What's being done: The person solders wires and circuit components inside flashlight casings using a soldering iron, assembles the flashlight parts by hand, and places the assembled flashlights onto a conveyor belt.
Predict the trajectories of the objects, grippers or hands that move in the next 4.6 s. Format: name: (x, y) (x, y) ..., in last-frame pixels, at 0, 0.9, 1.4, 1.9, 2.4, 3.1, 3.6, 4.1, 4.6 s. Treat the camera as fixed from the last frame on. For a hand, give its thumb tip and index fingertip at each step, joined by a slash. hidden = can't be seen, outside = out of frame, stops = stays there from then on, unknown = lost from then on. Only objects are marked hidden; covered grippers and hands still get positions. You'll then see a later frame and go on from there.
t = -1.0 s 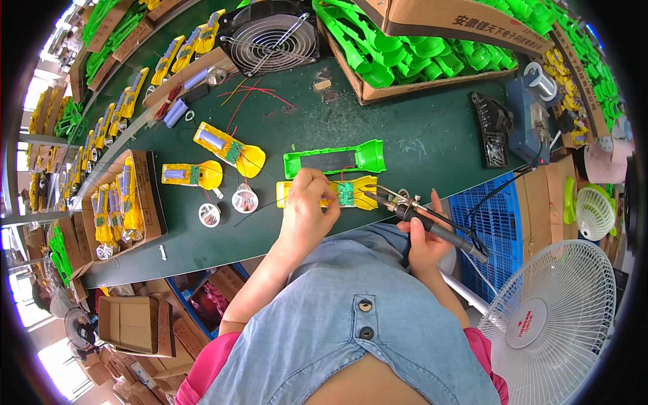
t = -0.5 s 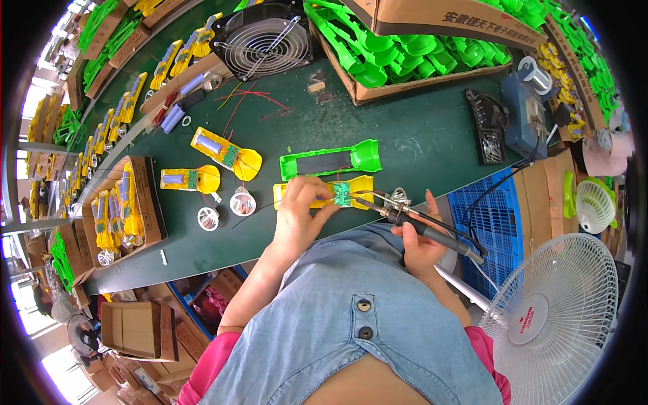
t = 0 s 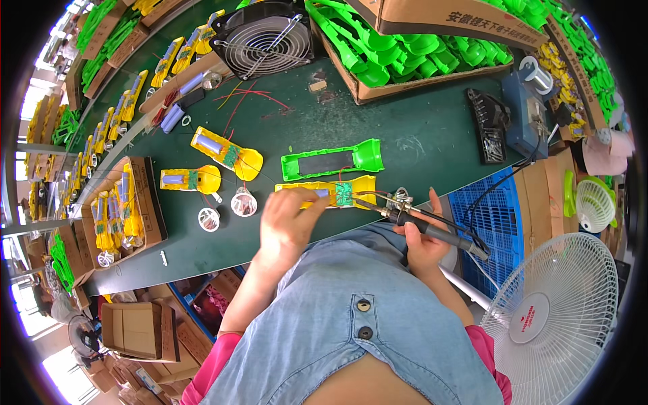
soldering iron: (423, 227) (421, 224) (428, 216) (463, 192) (490, 177) (500, 179) (513, 193) outside (553, 149)
green flashlight casing with solar panel: (332, 161) (332, 161) (332, 161) (331, 160) (329, 189) (214, 3) stops
yellow flashlight casing with battery and circuit board: (327, 193) (329, 193) (328, 194) (324, 192) (342, 205) (222, 2) (220, 9) stops
yellow flashlight casing with battery and circuit board: hidden hidden hidden hidden (207, 43) (207, 43) (188, 32) (302, 187) (322, 199)
green flashlight casing with solar panel: hidden hidden hidden hidden hidden hidden hidden outside (438, 61)
left hand: (314, 209)/(319, 194) (330, 218)/(341, 205) (329, 217)/(341, 205) (286, 161)/(293, 143) (306, 206)/(289, 191) (226, 16)/(208, 21) (199, 24)/(184, 7) (282, 166)/(254, 153) (329, 208)/(327, 199)
right hand: (406, 223)/(412, 211) (400, 222)/(409, 207) (416, 214)/(422, 200) (457, 190)/(464, 179) (489, 170)/(490, 165) (494, 167)/(495, 164) (509, 186)/(517, 178) outside (509, 148)/(521, 124)

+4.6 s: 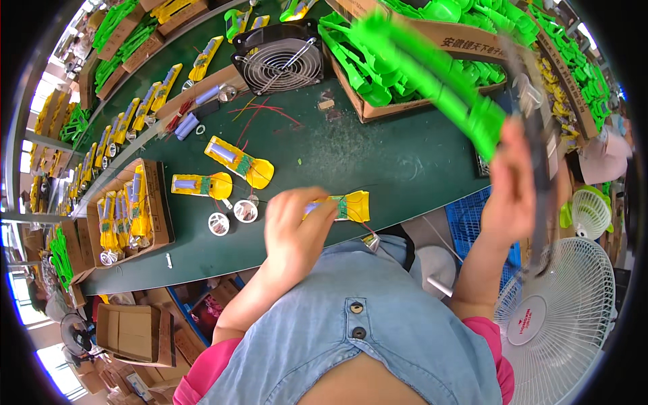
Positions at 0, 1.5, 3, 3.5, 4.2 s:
soldering iron: (537, 152) (396, 192) (422, 207) (417, 199) (434, 185)
green flashlight casing with solar panel: (435, 81) (345, 194) (358, 192) (354, 189) (333, 191)
left hand: (335, 216)/(334, 205) (324, 188)/(326, 187) (326, 186)/(326, 184) (356, 216)/(359, 212) (346, 195)/(345, 194)
right hand: (498, 154)/(507, 132) (386, 192)/(387, 185) (399, 215)/(416, 186) (394, 209)/(410, 180) (418, 190)/(419, 180)

